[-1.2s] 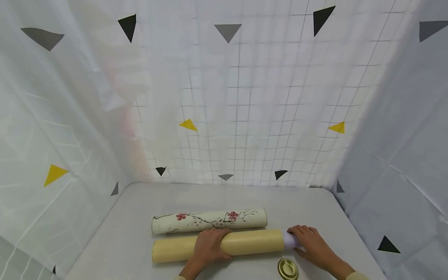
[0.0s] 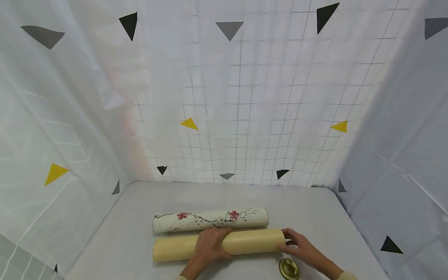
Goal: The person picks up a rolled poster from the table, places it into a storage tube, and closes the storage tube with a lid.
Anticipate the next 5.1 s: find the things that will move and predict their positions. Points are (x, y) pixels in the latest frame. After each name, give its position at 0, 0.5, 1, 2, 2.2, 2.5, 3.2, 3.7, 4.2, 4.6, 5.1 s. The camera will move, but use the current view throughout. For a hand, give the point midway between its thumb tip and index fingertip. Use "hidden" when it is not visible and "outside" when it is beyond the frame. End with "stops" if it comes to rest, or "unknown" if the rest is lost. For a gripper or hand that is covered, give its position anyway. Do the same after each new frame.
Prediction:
round gold metal lid: (289, 269) (289, 269) (289, 269) (289, 260) (290, 259) (294, 251) (298, 245) (298, 242) hidden hidden hidden
right hand: (280, 239) (278, 238) (284, 245) (289, 254) (289, 258) (290, 253) (296, 247) (293, 238) (291, 233) (288, 230) (284, 233)

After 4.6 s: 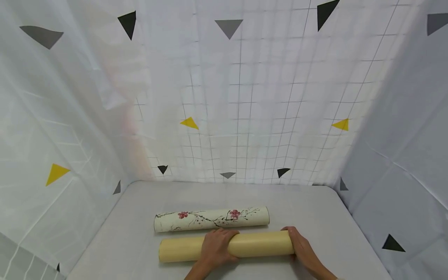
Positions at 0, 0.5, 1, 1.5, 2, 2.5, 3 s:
right hand: (290, 229) (286, 232) (281, 225) (282, 228) (280, 224) (281, 228) (282, 229)

